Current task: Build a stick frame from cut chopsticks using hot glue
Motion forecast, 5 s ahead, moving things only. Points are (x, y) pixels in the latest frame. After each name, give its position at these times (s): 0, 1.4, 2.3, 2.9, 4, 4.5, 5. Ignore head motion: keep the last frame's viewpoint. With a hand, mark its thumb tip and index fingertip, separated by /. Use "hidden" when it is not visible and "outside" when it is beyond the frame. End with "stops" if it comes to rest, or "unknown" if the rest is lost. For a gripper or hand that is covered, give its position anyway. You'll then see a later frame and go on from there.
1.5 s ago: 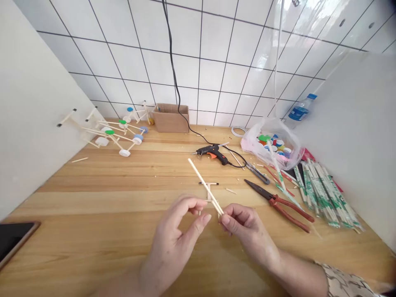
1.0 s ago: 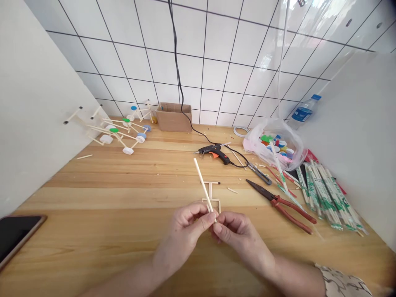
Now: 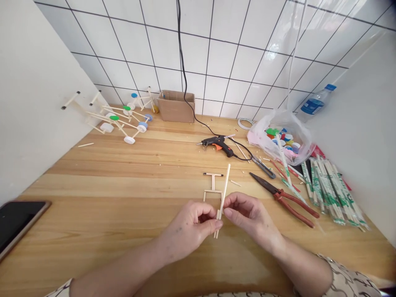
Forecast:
long wooden chopstick: (223, 198) (233, 201) (238, 199) (213, 175) (223, 153) (236, 164) (241, 176)
short chopstick piece: (217, 224) hidden (180, 188) stops
red-handled pliers: (280, 196) (280, 196) (280, 196) (280, 195) (255, 193) (246, 199) (245, 203)
left hand: (223, 221)/(214, 233) (184, 182)/(180, 190) (225, 213)/(221, 224) (211, 191)/(209, 199) (222, 170)/(219, 177) (229, 177)/(224, 188) (234, 189)/(229, 198)
right hand: (223, 210)/(223, 211) (224, 211)/(227, 211) (220, 213)/(221, 213) (285, 199)/(285, 201) (264, 210)/(253, 204) (259, 227)/(245, 209) (253, 228)/(241, 213)

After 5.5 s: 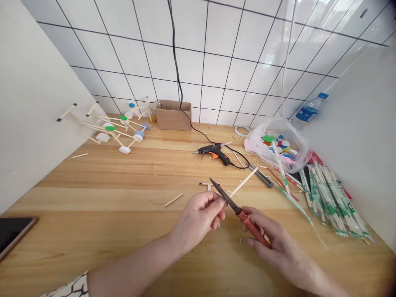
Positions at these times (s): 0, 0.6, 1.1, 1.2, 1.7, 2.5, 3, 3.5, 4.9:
long wooden chopstick: (238, 189) (236, 189) (237, 189) (238, 189) (241, 189) (243, 185) (249, 178) hidden hidden
red-handled pliers: (243, 216) (242, 216) (241, 216) (241, 216) (242, 216) (244, 212) (254, 200) (257, 198) (274, 201)
left hand: (227, 199)/(225, 210) (227, 201)/(223, 211) (226, 201)/(222, 212) (225, 202)/(221, 213) (227, 202)/(224, 214) (231, 195)/(229, 207) (238, 185)/(237, 192) (240, 183)/(238, 189) (204, 224)/(209, 217)
right hand: (250, 242)/(239, 228) (249, 242)/(245, 237) (249, 242)/(246, 238) (248, 242)/(247, 239) (245, 239)/(237, 216) (253, 238)/(244, 225) (264, 226)/(259, 215) (263, 218)/(260, 210) (206, 221)/(213, 227)

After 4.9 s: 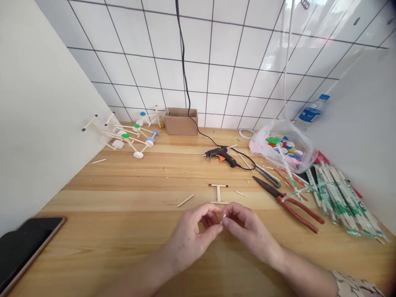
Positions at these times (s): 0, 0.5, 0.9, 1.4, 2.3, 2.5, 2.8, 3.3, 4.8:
short chopstick piece: (186, 200) (187, 200) (215, 214) (219, 220) (201, 199) (192, 192) (189, 189) stops
short chopstick piece: (222, 219) (225, 224) (222, 224) (220, 226) (228, 211) (232, 207) (227, 214) (221, 218) (219, 224)
left hand: (216, 222)/(221, 215) (184, 201)/(185, 206) (218, 217)/(214, 225) (225, 221)/(218, 230) (201, 205)/(200, 209) (188, 194)/(189, 198) (189, 191)/(192, 195) (213, 218)/(216, 224) (201, 223)/(203, 226)
right hand: (220, 218)/(225, 223) (226, 216)/(228, 222) (224, 217)/(226, 224) (221, 218)/(224, 224) (231, 212)/(235, 217) (236, 205)/(238, 209) (232, 212)/(232, 217) (228, 215)/(229, 221) (225, 223)/(223, 229)

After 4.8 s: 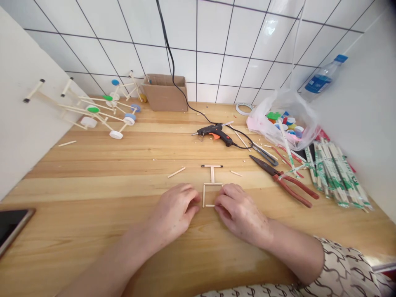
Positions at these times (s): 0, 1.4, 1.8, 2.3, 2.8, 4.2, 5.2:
left hand: (194, 205)/(196, 209) (200, 207)/(200, 213) (200, 206)/(200, 213) (200, 205)/(200, 212) (202, 205)/(209, 208) (193, 196)/(195, 199) (195, 203)/(197, 209)
right hand: (220, 204)/(217, 210) (230, 206)/(230, 211) (229, 205)/(229, 212) (228, 207)/(229, 210) (227, 208)/(228, 209) (237, 193)/(236, 193) (219, 208)/(214, 211)

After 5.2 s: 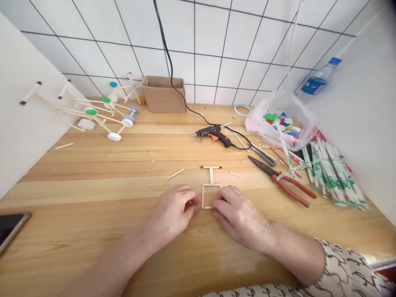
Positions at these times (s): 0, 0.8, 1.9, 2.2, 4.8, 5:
short chopstick piece: (211, 208) (208, 226) (210, 218) (213, 217) (221, 229) (221, 226)
white bottle cap: hidden hidden hidden hidden (284, 124) (269, 149)
left hand: (194, 205)/(196, 210) (200, 203)/(202, 211) (206, 217)/(208, 223) (210, 216)/(216, 223) (218, 228)/(214, 234) (218, 227)/(217, 234)
right hand: (218, 209)/(213, 212) (217, 224)/(214, 229) (219, 215)/(215, 222) (219, 213)/(220, 218) (286, 122)/(281, 119) (279, 146)/(266, 139)

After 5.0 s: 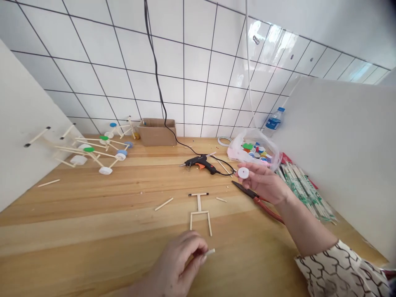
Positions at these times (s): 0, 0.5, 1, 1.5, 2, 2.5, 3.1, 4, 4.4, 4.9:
short chopstick piece: (208, 253) (202, 239) (202, 238) (201, 235) (201, 237) (200, 242) (200, 246) (199, 242) (199, 234) (207, 245)
white bottle cap: (243, 173) (214, 212) (211, 220) (210, 224) (206, 233) (205, 240) (205, 247) (203, 242) (207, 233) (204, 246)
left hand: (205, 255)/(204, 264) (199, 241)/(200, 249) (201, 240)/(206, 246) (200, 238)/(203, 245) (198, 238)/(201, 249) (196, 243)/(197, 255) (193, 245)/(197, 260) (193, 244)/(201, 258) (193, 236)/(196, 246) (194, 245)/(200, 259)
right hand: (249, 171)/(240, 166) (220, 214)/(214, 206) (218, 219)/(208, 214) (217, 224)/(207, 216) (212, 235)/(200, 226) (210, 245)/(200, 232) (208, 255)/(198, 239) (203, 252)/(199, 240) (208, 240)/(201, 224) (201, 263)/(197, 240)

